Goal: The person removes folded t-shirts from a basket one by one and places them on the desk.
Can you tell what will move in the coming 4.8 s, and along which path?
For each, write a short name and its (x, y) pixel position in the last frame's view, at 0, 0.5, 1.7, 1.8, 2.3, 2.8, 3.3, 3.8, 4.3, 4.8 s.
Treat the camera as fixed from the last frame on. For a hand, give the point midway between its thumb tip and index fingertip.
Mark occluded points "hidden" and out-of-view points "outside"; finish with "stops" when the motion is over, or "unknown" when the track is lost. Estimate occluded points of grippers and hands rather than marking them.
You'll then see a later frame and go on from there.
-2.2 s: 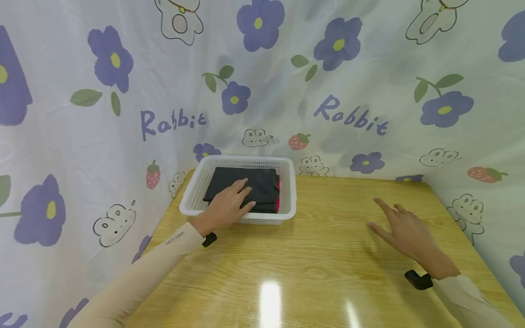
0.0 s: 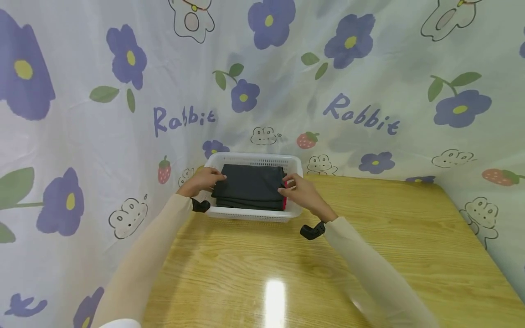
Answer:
left hand: (215, 177) (218, 177) (221, 177) (221, 177) (221, 178) (222, 179) (222, 178) (223, 180) (223, 179) (226, 176)
right hand: (272, 185) (263, 183) (261, 179) (261, 179) (260, 179) (261, 177) (263, 179) (261, 177) (259, 180) (267, 174)

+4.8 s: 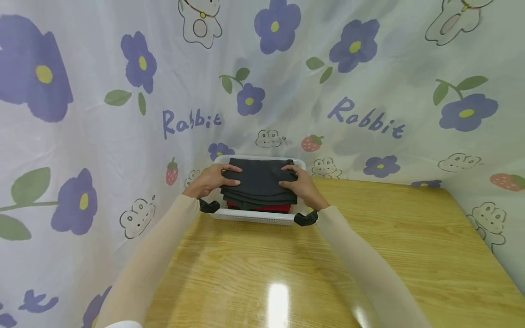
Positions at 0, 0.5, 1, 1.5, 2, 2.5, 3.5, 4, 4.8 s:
folded black t-shirt: (259, 181) (271, 179) (289, 179) (310, 178) (332, 183) (355, 189) (376, 200) (378, 203) (376, 207)
left hand: (231, 177) (242, 176) (259, 174) (280, 173) (301, 177) (324, 183) (348, 195) (352, 198) (347, 203)
right hand: (272, 176) (286, 174) (304, 173) (327, 174) (350, 179) (373, 185) (392, 198) (394, 200) (392, 205)

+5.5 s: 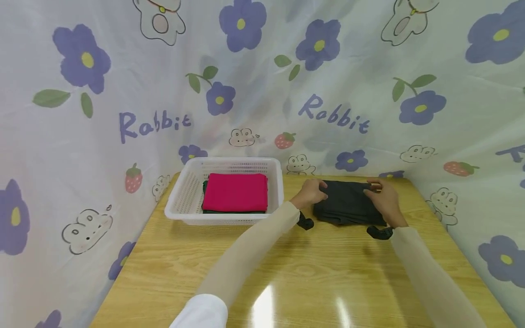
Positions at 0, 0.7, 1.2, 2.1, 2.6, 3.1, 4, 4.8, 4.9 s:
left hand: (320, 192) (283, 179) (245, 176) (208, 183) (209, 187) (212, 188) (210, 187) (214, 183) (215, 183)
right hand: (359, 185) (312, 179) (278, 181) (242, 190) (241, 195) (242, 190) (240, 184) (248, 178) (250, 178)

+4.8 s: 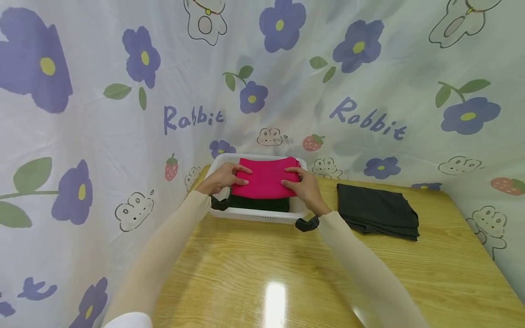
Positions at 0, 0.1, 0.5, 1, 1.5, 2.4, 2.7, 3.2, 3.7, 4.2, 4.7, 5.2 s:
folded red t-shirt: (267, 179) (269, 179) (278, 180) (292, 184) (309, 192) (335, 208) (345, 216) (354, 228) (356, 240) (357, 249) (357, 253) (355, 253)
left hand: (241, 178) (243, 179) (252, 180) (264, 183) (279, 192) (306, 209) (315, 216) (324, 230) (327, 241) (328, 250) (325, 254) (320, 254)
right hand: (275, 176) (277, 177) (287, 177) (302, 181) (319, 190) (348, 209) (358, 217) (367, 231) (370, 241) (370, 251) (369, 257) (373, 258)

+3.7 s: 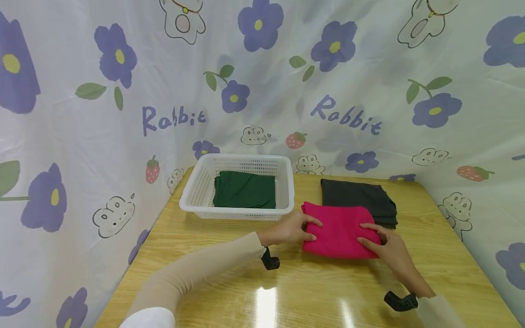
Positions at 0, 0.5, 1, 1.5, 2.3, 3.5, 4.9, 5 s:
folded red t-shirt: (339, 231) (340, 241) (340, 244) stops
left hand: (312, 235) (313, 244) (311, 248) (305, 248) (303, 225) (245, 174) (222, 178) (222, 180)
right hand: (352, 233) (352, 242) (352, 248) (355, 249) (342, 223) (290, 190) (251, 188) (251, 188)

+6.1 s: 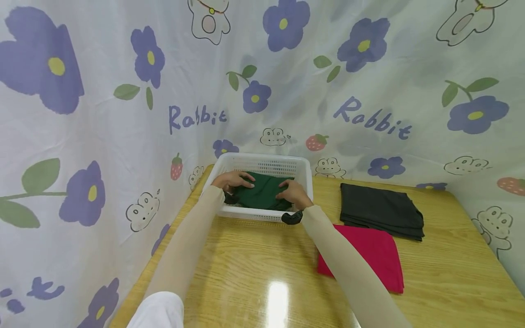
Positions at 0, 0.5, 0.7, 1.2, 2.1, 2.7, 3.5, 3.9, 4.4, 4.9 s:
folded dark green t-shirt: (262, 191) (262, 190) (263, 187) (265, 183) (278, 184) (290, 186) (312, 192) (328, 196) (346, 202) (365, 212)
left hand: (244, 183) (243, 182) (243, 179) (243, 175) (253, 176) (264, 176) (284, 181) (299, 186) (317, 194) (336, 204)
right hand: (269, 192) (268, 186) (269, 184) (273, 179) (290, 180) (302, 181) (325, 186) (340, 192) (360, 198) (379, 209)

